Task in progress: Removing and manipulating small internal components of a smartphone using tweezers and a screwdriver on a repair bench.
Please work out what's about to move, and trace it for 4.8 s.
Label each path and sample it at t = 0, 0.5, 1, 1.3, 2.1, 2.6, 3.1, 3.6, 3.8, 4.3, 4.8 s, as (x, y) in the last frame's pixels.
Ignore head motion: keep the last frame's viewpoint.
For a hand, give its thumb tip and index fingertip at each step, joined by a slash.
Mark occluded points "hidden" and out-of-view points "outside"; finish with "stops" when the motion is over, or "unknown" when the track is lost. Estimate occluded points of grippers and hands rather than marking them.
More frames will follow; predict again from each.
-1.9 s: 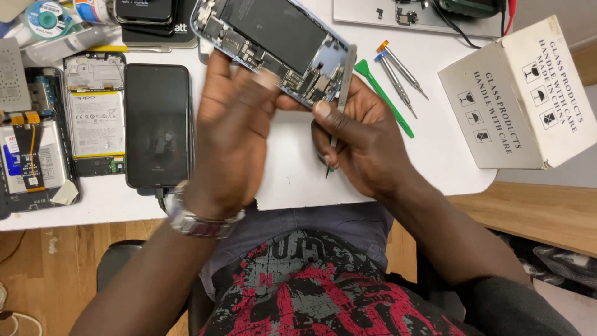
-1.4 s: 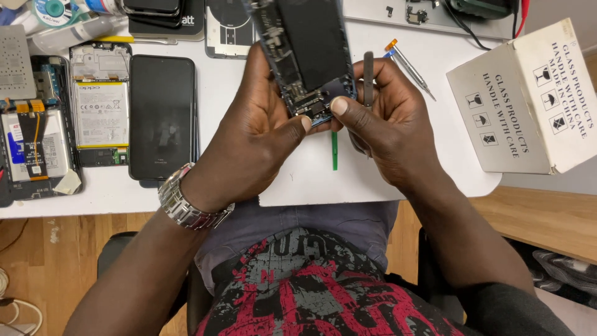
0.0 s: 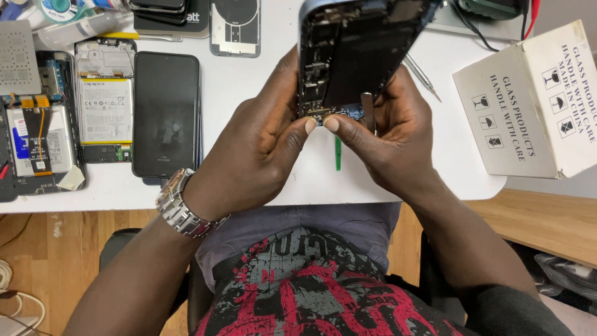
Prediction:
opened blue smartphone: (350, 51) (352, 39) (379, 40) (366, 39) (327, 35) (332, 46) (345, 47) (385, 54) (380, 64) (372, 58) (371, 60)
metal tweezers: (368, 117) (375, 119) (381, 121) (377, 114) hidden hidden hidden (386, 128) (378, 132) (371, 128) (372, 129)
left hand: (315, 118)/(309, 36) (321, 109)/(300, 16) (322, 115)/(317, 40) (323, 112)/(312, 28) (305, 116)/(272, 47) (310, 127)/(279, 47) (324, 135)/(293, 42) (335, 123)/(330, 47) (327, 124)/(323, 54) (324, 116)/(319, 48) (324, 114)/(321, 48)
right hand: (330, 118)/(350, 68) (338, 110)/(365, 87) (346, 115)/(379, 95) (339, 115)/(367, 87) (334, 125)/(351, 94) (343, 146)/(354, 110) (345, 139)/(361, 100) (354, 118)/(385, 92) (348, 119)/(382, 92) (343, 114)/(374, 91) (342, 114)/(373, 92)

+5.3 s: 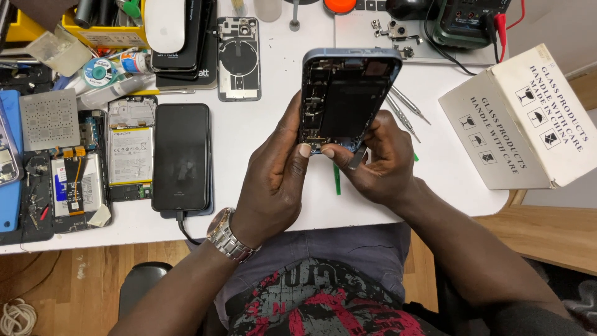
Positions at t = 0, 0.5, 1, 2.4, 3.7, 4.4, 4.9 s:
opened blue smartphone: (345, 99) (341, 95) (345, 97) (318, 180) (304, 178) (302, 179) (307, 183)
metal tweezers: (357, 156) (360, 152) (358, 151) (370, 127) (363, 134) (370, 137) (377, 136)
left hand: (308, 146)/(300, 93) (305, 147)/(296, 91) (305, 149)/(299, 91) (314, 140)/(312, 111) (306, 163)/(298, 90) (303, 162)/(289, 90) (309, 165)/(297, 92)
right hand: (330, 149)/(351, 129) (335, 146)/(345, 123) (335, 145)/(348, 128) (341, 124)/(340, 124) (330, 140)/(326, 120) (334, 143)/(333, 120) (346, 140)/(340, 121)

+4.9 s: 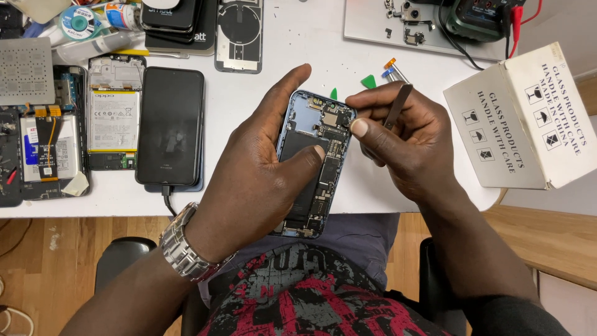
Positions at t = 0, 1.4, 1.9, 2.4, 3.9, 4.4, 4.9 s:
metal tweezers: (389, 121) (379, 119) (355, 117) (354, 117) (348, 117) (381, 109) (371, 131)
left hand: (317, 145)/(309, 64) (319, 150)/(316, 74) (324, 121)/(318, 110) (319, 121)/(320, 114) (319, 119)/(317, 129) (329, 136)/(321, 116) (316, 137)/(315, 111)
right hand: (356, 123)/(350, 102) (347, 125)/(339, 100) (341, 121)/(326, 107) (337, 121)/(323, 114) (333, 125)/(318, 116) (374, 127)/(373, 95) (373, 136)/(374, 128)

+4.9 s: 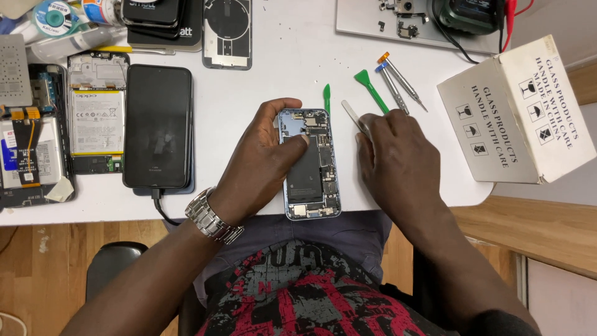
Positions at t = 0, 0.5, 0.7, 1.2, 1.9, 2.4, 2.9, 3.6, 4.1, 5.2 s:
opened blue smartphone: (309, 165) (304, 179) (295, 184) (317, 175) (286, 167) (298, 169) (322, 172) stops
blue-capped precision screwdriver: (396, 93) (396, 93) (396, 93) (396, 93) (396, 93) (391, 87) (359, 31) (346, 38) (341, 93) (333, 95)
left hand: (306, 137)/(304, 109) (290, 135)/(300, 110) (266, 145)/(282, 110) (285, 170)/(283, 105) (326, 177)/(281, 141) (333, 179)/(286, 150) (298, 181)/(298, 161) (288, 182)/(300, 158) (295, 181)/(302, 131) (297, 179)/(302, 127)
right hand: (364, 134)/(364, 125) (324, 166)/(317, 150) (323, 164)/(314, 155) (335, 156)/(329, 146) (320, 171)/(309, 152) (403, 99)/(397, 82) (354, 38)/outside (344, 47)/(371, 10) (345, 101)/(391, 47) (330, 109)/(368, 56)

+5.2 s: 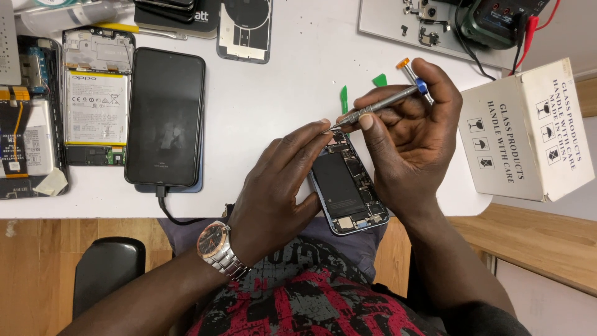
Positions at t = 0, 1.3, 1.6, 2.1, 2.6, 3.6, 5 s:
blue-capped precision screwdriver: (378, 105) (356, 123) (353, 123) (350, 123) (330, 154) (328, 167) hidden
left hand: (316, 184)/(331, 133) (316, 176)/(305, 155) (317, 175)/(303, 153) (315, 176)/(305, 152) (316, 174)/(315, 162) (315, 173)/(312, 157) (316, 173)/(314, 157)
right hand: (366, 117)/(416, 67) (349, 135)/(384, 109) (346, 134)/(381, 109) (346, 137)/(374, 110) (347, 162)/(329, 156) (343, 164)/(326, 167) (345, 161)/(329, 167)

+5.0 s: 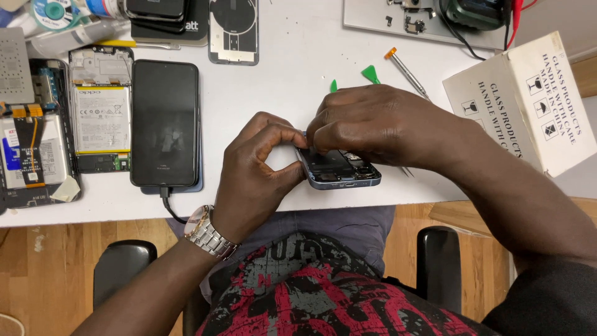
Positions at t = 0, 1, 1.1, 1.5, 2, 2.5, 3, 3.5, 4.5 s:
opened blue smartphone: (335, 161) (353, 162) (349, 161) (325, 169) (323, 169) (324, 166) (307, 159) (304, 156) (310, 149)
blue-capped precision screwdriver: hidden (387, 151) (383, 154) (356, 174) (352, 173) (357, 169) hidden hidden (385, 20)
left hand: (309, 159)/(305, 144) (317, 158)/(329, 150) (304, 148)/(317, 121) (337, 117)/(338, 104) (340, 122)/(337, 109) (347, 129)/(330, 103) (327, 122)/(313, 108) (318, 115)/(320, 102) (333, 101)/(336, 90)
right hand: (329, 141)/(316, 149) (376, 165)/(365, 134) (373, 169)/(367, 135) (350, 187)/(354, 156) (347, 187)/(350, 158) (348, 183)/(351, 151) unknown

